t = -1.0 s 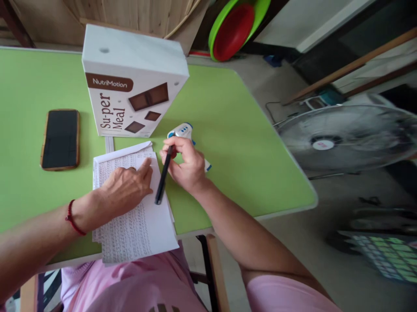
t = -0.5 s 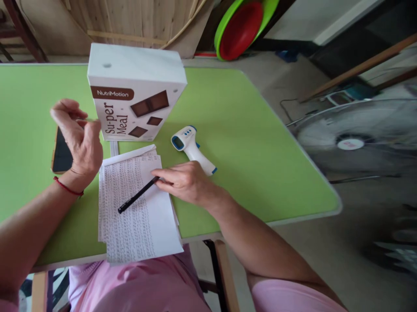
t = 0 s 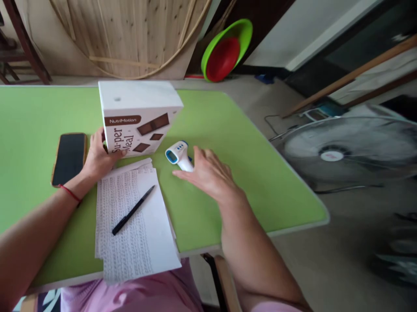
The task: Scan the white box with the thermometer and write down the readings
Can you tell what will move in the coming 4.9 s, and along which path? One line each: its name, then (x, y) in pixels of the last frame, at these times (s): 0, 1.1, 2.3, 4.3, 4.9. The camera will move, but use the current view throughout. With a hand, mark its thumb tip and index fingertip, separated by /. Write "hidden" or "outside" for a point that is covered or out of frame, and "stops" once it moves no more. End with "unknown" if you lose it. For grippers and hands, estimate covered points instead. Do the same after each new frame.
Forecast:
white and blue infrared thermometer: (183, 159) (160, 170) (167, 169) (185, 160) (185, 160)
black pen: (134, 211) (134, 211) (134, 211) hidden (183, 172)
left hand: (125, 152)/(113, 133) (133, 155)/(120, 146) (133, 154)/(124, 145) (163, 203)/(163, 207) (153, 225)/(150, 202)
right hand: (174, 171)/(188, 153) (154, 175)/(149, 173) (152, 180)/(158, 174) unknown

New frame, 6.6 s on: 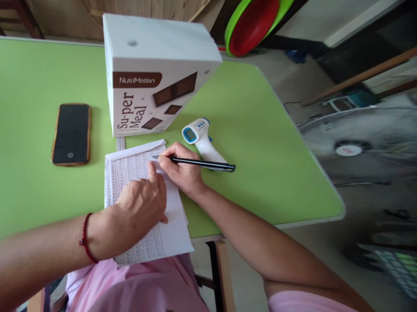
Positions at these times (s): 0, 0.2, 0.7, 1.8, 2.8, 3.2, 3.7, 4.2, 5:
white and blue infrared thermometer: (203, 141) (203, 141) (203, 141) (203, 141) (203, 141) (203, 141) (203, 141) (199, 138) (187, 144)
black pen: (194, 162) (194, 163) (195, 163) (198, 163) (197, 163) (201, 162) (178, 175) (158, 180) (158, 180)
left hand: (160, 214)/(156, 183) (160, 213)/(155, 182) (159, 213)/(153, 180) (161, 215)/(154, 179) (161, 215)/(156, 180) (162, 213)/(155, 182) (146, 133)/(148, 127) unknown
right hand: (161, 157)/(164, 163) (160, 156)/(163, 162) (161, 156)/(164, 163) (165, 156)/(167, 162) (163, 157)/(167, 162) (166, 155)/(168, 160) (172, 153)/(163, 146) (189, 149)/(206, 136) (175, 158)/(164, 153)

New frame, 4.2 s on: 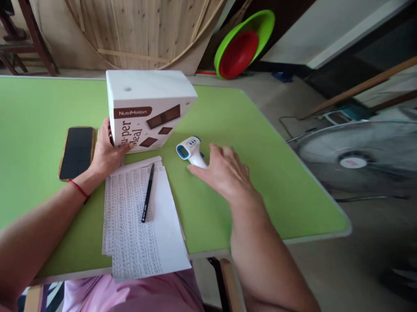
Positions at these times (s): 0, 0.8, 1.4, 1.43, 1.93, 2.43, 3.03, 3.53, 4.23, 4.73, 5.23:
white and blue infrared thermometer: (194, 153) (176, 160) (174, 162) (174, 162) (169, 167) (203, 155) (197, 149) (194, 153) (194, 158) stops
black pen: (149, 192) (149, 192) (149, 192) (149, 192) (149, 192) (149, 192) (149, 192) (149, 192) (161, 184) (202, 166) (192, 175)
right hand: (185, 163)/(200, 151) (167, 172)/(159, 168) (165, 170)/(158, 168) (165, 170)/(158, 168) (156, 178)/(162, 174) (180, 166)/(189, 164) (182, 156)/(193, 158) (185, 158)/(196, 156) (170, 168)/(167, 169) (167, 168)/(171, 167) (162, 169)/(167, 175)

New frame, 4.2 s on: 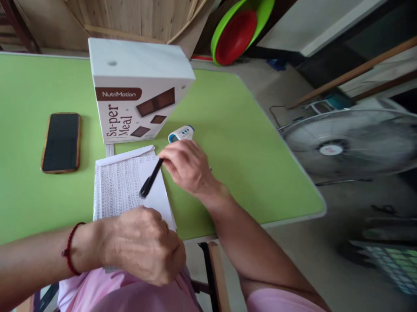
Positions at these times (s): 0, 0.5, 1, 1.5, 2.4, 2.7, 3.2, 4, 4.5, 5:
black pen: (152, 177) (195, 156) (184, 166) stops
left hand: (171, 243)/(162, 248) (156, 210)/(150, 177) (155, 207)/(152, 175) (157, 206)/(151, 177) (156, 206)/(152, 180) (156, 206)/(154, 180) (155, 207)/(152, 179) stops
right hand: (162, 159)/(158, 161) (159, 159)/(163, 159) (154, 161)/(159, 167) stops

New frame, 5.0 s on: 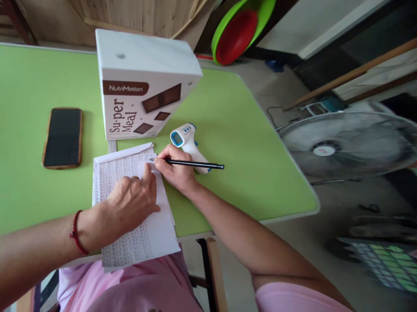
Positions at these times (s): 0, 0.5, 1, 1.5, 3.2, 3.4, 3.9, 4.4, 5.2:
white NutriMotion box: (145, 88) (145, 88) (145, 88) (145, 88) (140, 92) (143, 93) (152, 98) stops
white and blue infrared thermometer: (190, 146) (190, 146) (190, 146) (190, 146) (187, 141) (189, 137) (185, 144) (168, 152) (168, 155)
black pen: (188, 163) (187, 163) (188, 163) (188, 162) (144, 182) stops
left hand: (156, 201)/(152, 174) (157, 203)/(152, 177) (157, 202)/(153, 175) (155, 203)/(151, 176) (126, 136)/(109, 107) unknown
right hand: (157, 157)/(162, 164) (156, 157)/(161, 164) (156, 157)/(162, 164) (156, 157)/(162, 163) (183, 153)/(192, 150) (185, 147)/(191, 146) (172, 160)/(166, 144) (154, 163)/(153, 157) (155, 164)/(152, 156)

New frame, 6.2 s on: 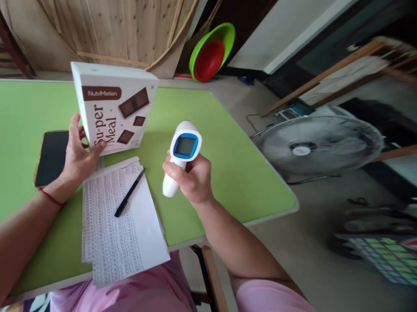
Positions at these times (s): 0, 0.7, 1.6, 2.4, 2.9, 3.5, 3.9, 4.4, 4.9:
white and blue infrared thermometer: (182, 155) (178, 152) (174, 158) stops
black pen: hidden hidden (130, 193) (177, 163) (170, 173) stops
left hand: (109, 143)/(92, 118) (114, 156)/(83, 117) (150, 235)/(148, 244) (146, 215)/(140, 185) (145, 216)/(141, 187) (145, 217)/(141, 187) (145, 216)/(142, 189) (146, 216)/(141, 184) (145, 215)/(142, 185)
right hand: (162, 164)/(171, 164) (161, 161)/(169, 160) (145, 174)/(137, 175) (148, 169)/(150, 167) (143, 170)/(146, 175) stops

